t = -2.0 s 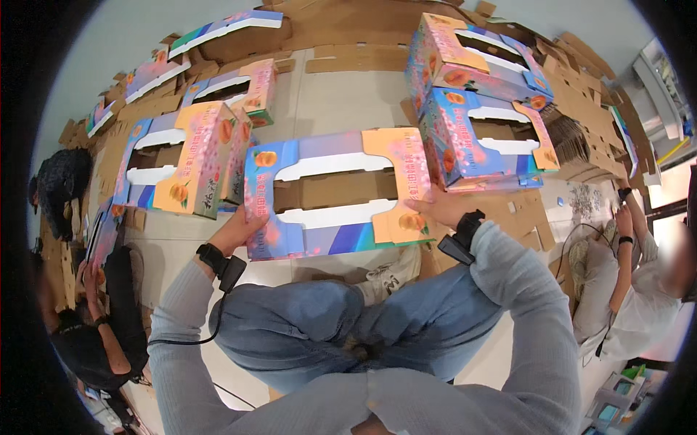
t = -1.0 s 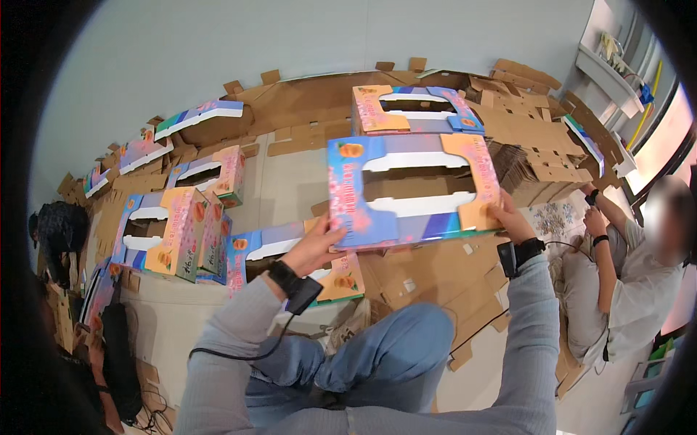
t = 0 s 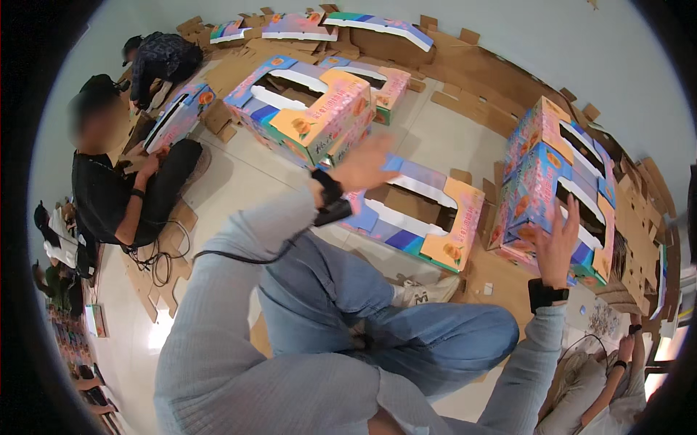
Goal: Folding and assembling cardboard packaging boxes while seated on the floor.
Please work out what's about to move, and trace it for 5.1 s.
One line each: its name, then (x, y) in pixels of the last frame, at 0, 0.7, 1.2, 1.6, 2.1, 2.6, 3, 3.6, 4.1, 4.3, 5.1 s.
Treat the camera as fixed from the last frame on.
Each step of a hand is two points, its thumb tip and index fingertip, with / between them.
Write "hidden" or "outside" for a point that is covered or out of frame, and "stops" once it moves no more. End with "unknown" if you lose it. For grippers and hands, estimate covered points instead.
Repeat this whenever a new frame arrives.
colorful peach-print cardboard box: (300, 105) (298, 103) (382, 162) (416, 203) (417, 200) (415, 202) (411, 210) stops
left hand: (396, 176)/(392, 135) (281, 147)/(304, 105) (396, 227)/(427, 183) (446, 266)/(469, 224) (370, 183)/(363, 146) (356, 179)/(352, 194) (350, 188)/(351, 212) (373, 188)/(376, 154) (378, 189)/(388, 157) (379, 186)/(388, 158) (421, 264)/(432, 220)
right hand: (542, 228)/(558, 201) (462, 235)/(469, 204) (482, 230)/(488, 199) (492, 247)/(500, 217) (483, 234)/(494, 222) (486, 227)/(472, 228) (479, 234)/(473, 231) (401, 235)/(416, 199) (349, 247)/(373, 206) (350, 248)/(373, 206) (442, 266)/(454, 222)

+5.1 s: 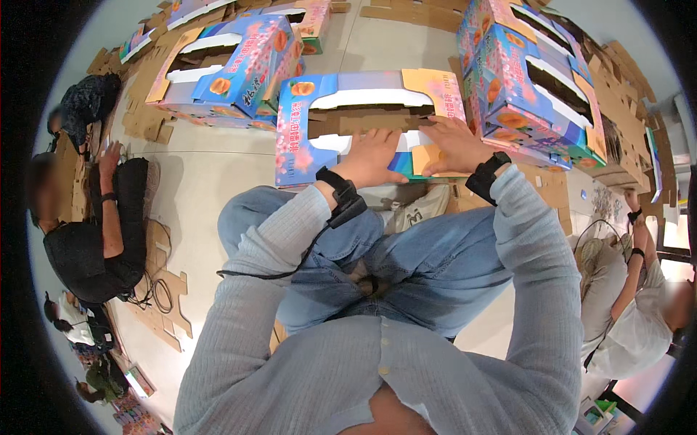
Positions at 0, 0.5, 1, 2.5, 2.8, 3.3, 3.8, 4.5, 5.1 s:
left hand: (402, 182)/(398, 131) (396, 169)/(397, 130) (407, 110)/(415, 79) (327, 189)/(332, 141) (322, 187)/(332, 132) (344, 171)/(349, 120) (341, 172)/(348, 123) (340, 166)/(348, 128) (344, 148)/(346, 125)
right hand: (425, 177)/(423, 127) (413, 187)/(418, 130) (405, 188)/(409, 137) (404, 191)/(407, 142) (404, 188)/(407, 133) (384, 209)/(376, 178) (486, 165)/(478, 133) (352, 232)/(346, 197) (365, 200)/(352, 173)

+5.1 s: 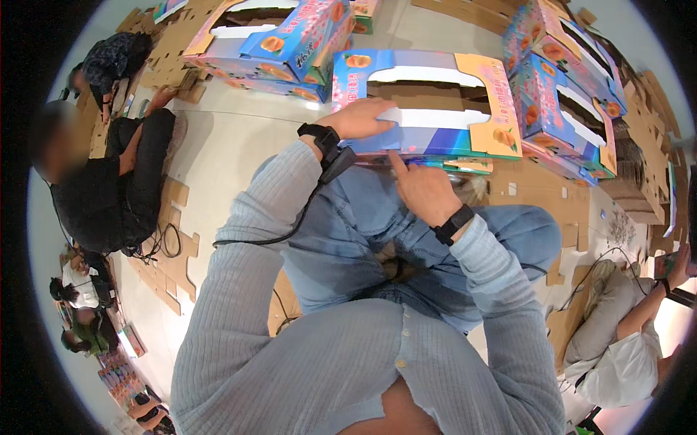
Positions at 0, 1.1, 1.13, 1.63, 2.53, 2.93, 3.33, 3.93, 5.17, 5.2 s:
colorful peach-print cardboard box: (425, 103) (428, 103) (429, 103) (429, 106) (427, 104) (427, 118) (425, 117) (425, 116) (431, 118) (431, 119)
left hand: (391, 125)/(394, 104) (383, 156)/(396, 101) (383, 157)/(396, 102) (380, 159)/(394, 105) (379, 160)/(393, 110) (367, 168)/(389, 117) (372, 170)/(389, 120) (372, 170)/(390, 123) (441, 104)/(457, 74) (436, 104)/(451, 73)
right hand: (406, 180)/(397, 151) (400, 174)/(399, 169) (407, 177)/(405, 169) (484, 178)/(483, 154) (476, 165)/(478, 160) (481, 184)/(479, 165) (471, 182)/(472, 132) (468, 183)/(470, 135) (435, 176)/(445, 133) (435, 178)/(446, 133)

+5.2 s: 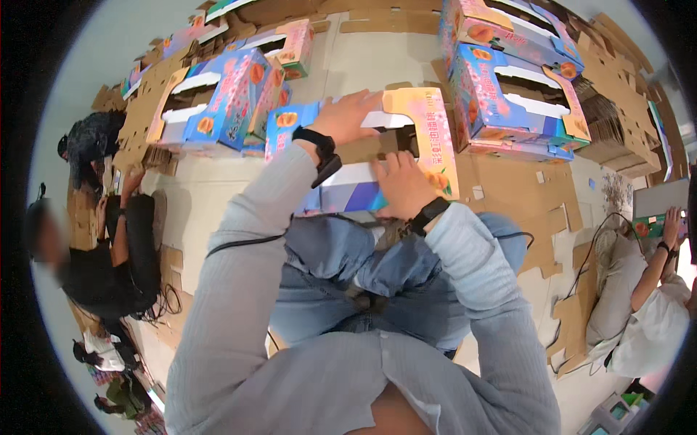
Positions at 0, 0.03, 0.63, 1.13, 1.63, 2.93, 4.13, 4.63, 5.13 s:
colorful peach-print cardboard box: (363, 151) (363, 152) (354, 152) (350, 135) (344, 115) (363, 138) (370, 139) stops
left hand: (371, 133)/(380, 97) (366, 134)/(373, 98) (283, 184)/(284, 192) (234, 133)/(246, 120) (244, 119)/(244, 111) (274, 151)/(284, 130) (410, 165)/(410, 157) (413, 170)/(419, 163) (416, 173)/(420, 166)
right hand: (382, 206)/(380, 162) (381, 208)/(380, 161) (432, 171)/(450, 170) (468, 109)/(472, 106) (457, 74)/(463, 74) (469, 127)/(459, 110) (424, 188)/(420, 151) (422, 190)/(421, 151) (423, 193)/(417, 148)

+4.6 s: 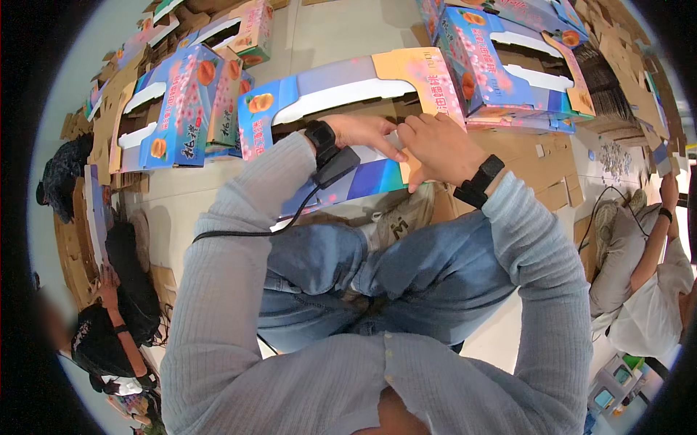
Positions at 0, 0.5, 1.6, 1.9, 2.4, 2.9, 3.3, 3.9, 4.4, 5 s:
colorful peach-print cardboard box: (352, 128) (350, 126) (348, 133) (349, 131) (358, 148) (332, 138) (319, 162) (314, 176) (297, 150) (316, 117)
left hand: (403, 162)/(408, 149) (407, 166)/(410, 151) (317, 198)/(317, 149) (316, 199)/(314, 152) (320, 206)/(322, 188) (315, 189)/(303, 169) (294, 192)/(285, 121) (300, 208)/(292, 158) (394, 232)/(361, 189) (334, 181)/(280, 104)
right hand: (415, 184)/(411, 139) (416, 186)/(405, 134) (350, 200)/(338, 139) (352, 202)/(341, 147) (406, 125)/(450, 52) (411, 167)/(427, 82) (427, 183)/(421, 100) (436, 202)/(433, 109) (418, 199)/(443, 111) (375, 265)/(374, 205)

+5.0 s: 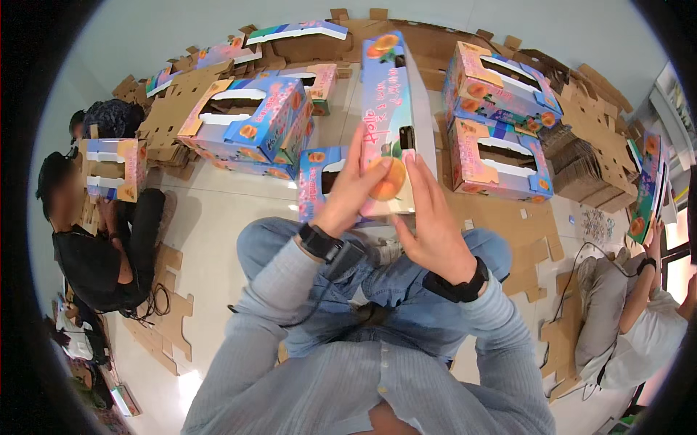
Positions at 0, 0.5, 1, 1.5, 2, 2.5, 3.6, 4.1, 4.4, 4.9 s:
colorful peach-print cardboard box: (392, 125) (396, 147) (389, 147) (393, 142) (390, 147) (397, 174) (382, 156) (368, 172) (367, 172) (377, 172)
left hand: (390, 161)/(366, 123) (352, 158)/(365, 107) (360, 196)/(377, 158) (381, 194)/(392, 166) (384, 199)/(393, 170) (329, 194)/(314, 165) (310, 194)/(304, 165) (325, 202)/(324, 176) (356, 224)/(359, 182) (326, 184)/(323, 162)
right hand: (402, 216)/(414, 158) (359, 236)/(347, 186) (410, 198)/(404, 157) (422, 190)/(407, 156) (422, 192)/(408, 159) (432, 218)/(420, 184) (483, 181)/(480, 164) (461, 190)/(460, 179) (434, 207)/(436, 190) (353, 219)/(353, 185)

